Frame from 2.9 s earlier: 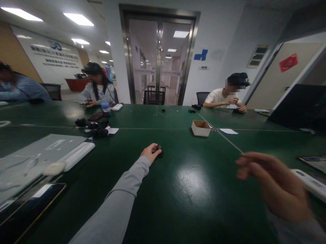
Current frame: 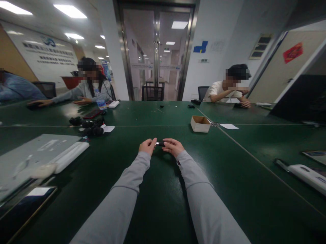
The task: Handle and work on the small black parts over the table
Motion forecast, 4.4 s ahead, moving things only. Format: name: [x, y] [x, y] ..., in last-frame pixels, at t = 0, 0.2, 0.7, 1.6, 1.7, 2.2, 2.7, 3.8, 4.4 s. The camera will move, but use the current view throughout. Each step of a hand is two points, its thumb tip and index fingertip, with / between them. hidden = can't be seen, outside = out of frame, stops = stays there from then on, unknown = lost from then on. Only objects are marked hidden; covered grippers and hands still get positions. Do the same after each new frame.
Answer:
left hand: [156, 138]/[154, 147] [156, 139]/[154, 146] [159, 141]/[156, 143] [159, 145]/[157, 142] [159, 145]/[157, 142] [159, 143]/[158, 142] [159, 142]/[158, 143] [160, 144]/[158, 138] [159, 144]/[156, 136]

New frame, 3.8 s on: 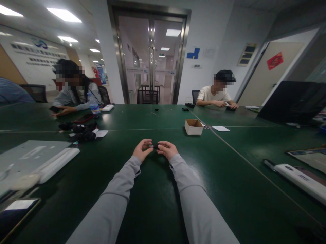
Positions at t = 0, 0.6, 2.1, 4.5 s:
left hand: [154, 148]/[151, 141] [152, 148]/[150, 140] [152, 149]/[151, 142] [109, 159]/[111, 152]

